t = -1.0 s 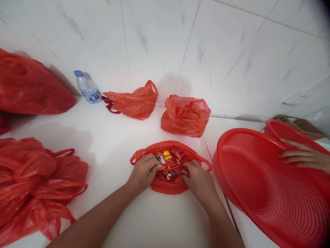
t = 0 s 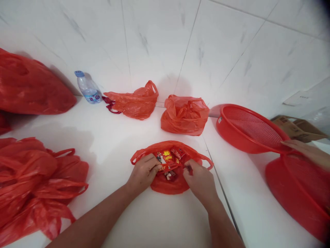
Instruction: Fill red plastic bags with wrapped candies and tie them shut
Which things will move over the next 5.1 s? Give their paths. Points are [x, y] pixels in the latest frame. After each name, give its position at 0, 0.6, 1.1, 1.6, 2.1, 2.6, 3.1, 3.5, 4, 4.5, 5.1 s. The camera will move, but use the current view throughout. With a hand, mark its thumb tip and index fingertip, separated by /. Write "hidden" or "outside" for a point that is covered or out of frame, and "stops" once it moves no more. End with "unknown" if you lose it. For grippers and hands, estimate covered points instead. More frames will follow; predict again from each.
small red wrapped candy: [188, 169] [183, 169] [168, 172] [167, 173] [166, 172] [166, 173] [167, 173] [166, 173] [166, 175] stops
left hand: [159, 165]/[160, 170] [159, 165]/[160, 170] [164, 171]/[164, 173] [162, 170]/[160, 177] [165, 172]/[163, 174] [169, 176]/[162, 178] [164, 172]/[163, 176] [162, 171]/[165, 174] [163, 173]/[160, 179] [165, 175]/[164, 179] [163, 172]/[162, 178]
right hand: [189, 169]/[186, 169] [181, 167]/[180, 169] [175, 174]/[171, 176] [173, 176]/[170, 179] [171, 175]/[170, 180] [172, 175]/[172, 181] [172, 174]/[169, 177] [170, 175]/[168, 178] [168, 177]/[169, 184] [172, 177]/[172, 183] [173, 178]/[172, 182]

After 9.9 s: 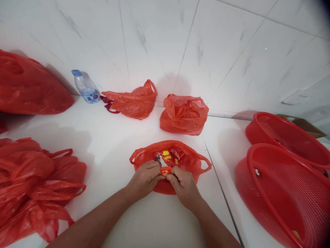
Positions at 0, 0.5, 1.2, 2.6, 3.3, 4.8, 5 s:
left hand: [164, 174]/[159, 181] [163, 174]/[163, 176] [164, 176]/[162, 177] [161, 171]/[163, 173] [159, 169]/[160, 171] [157, 169]/[160, 170] [156, 168]/[159, 170]
right hand: [170, 174]/[174, 183] [168, 176]/[173, 184] [167, 181]/[168, 184] [171, 173]/[170, 178] [171, 173]/[171, 179] [167, 178]/[169, 180] [167, 179]/[169, 182]

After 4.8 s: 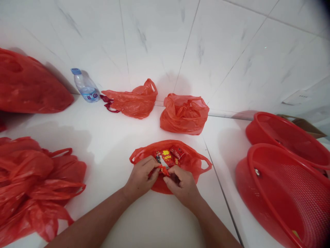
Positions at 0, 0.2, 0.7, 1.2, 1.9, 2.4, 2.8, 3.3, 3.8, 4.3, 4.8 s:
left hand: [157, 169]/[160, 170] [156, 168]/[159, 170] [158, 168]/[160, 169] [161, 173]/[163, 175] [159, 170]/[160, 173] [158, 170]/[159, 172] [159, 168]/[161, 171] [157, 168]/[157, 172] [161, 172]/[164, 169] [161, 172]/[162, 177] [161, 172]/[162, 177]
right hand: [167, 178]/[169, 180] [167, 179]/[170, 182] [171, 173]/[170, 178] [173, 169]/[171, 171] [173, 172]/[169, 173] [170, 176]/[170, 181] [170, 175]/[169, 180] [167, 178]/[167, 181] [168, 177]/[168, 180] [167, 178]/[167, 182] [170, 174]/[166, 178]

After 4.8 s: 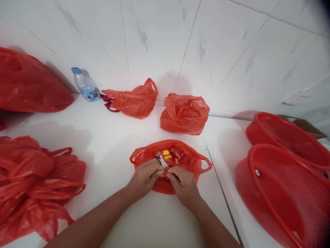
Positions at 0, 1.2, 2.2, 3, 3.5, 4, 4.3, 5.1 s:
small red wrapped candy: [166, 174] [165, 172] [166, 172] [178, 159] [177, 157] hidden hidden hidden
left hand: [161, 172]/[162, 177] [162, 171]/[157, 178] [163, 173]/[160, 179] [160, 168]/[160, 172] [160, 170]/[160, 172] [161, 170]/[160, 173] [160, 168]/[159, 173] [160, 169]/[155, 177]
right hand: [170, 174]/[166, 178] [165, 178]/[164, 177] [168, 180]/[167, 179] [181, 164]/[184, 171] [178, 162]/[180, 165] [180, 164]/[178, 161] [179, 164]/[179, 169] [179, 163]/[179, 168]

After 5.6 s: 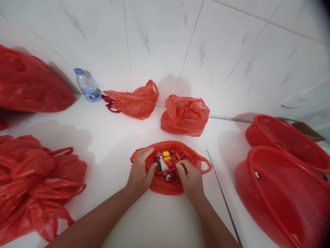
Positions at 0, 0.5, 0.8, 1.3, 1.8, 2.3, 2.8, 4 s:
red plastic bag with candies: [170, 167] [170, 167] [170, 168] [190, 164] [179, 188] [176, 180] [176, 176] [176, 170]
left hand: [155, 162]/[153, 150] [148, 158]/[140, 141] [139, 163]/[133, 146] [146, 100]/[140, 79] [195, 149]/[201, 142] [169, 153]/[176, 156] [170, 153]/[171, 157] [171, 187]/[166, 147]
right hand: [178, 165]/[177, 170] [206, 161]/[214, 151] [204, 172]/[213, 162] [286, 140]/[278, 141] [177, 160]/[174, 155] [186, 144]/[168, 143] [183, 153]/[173, 139] [184, 181]/[184, 144]

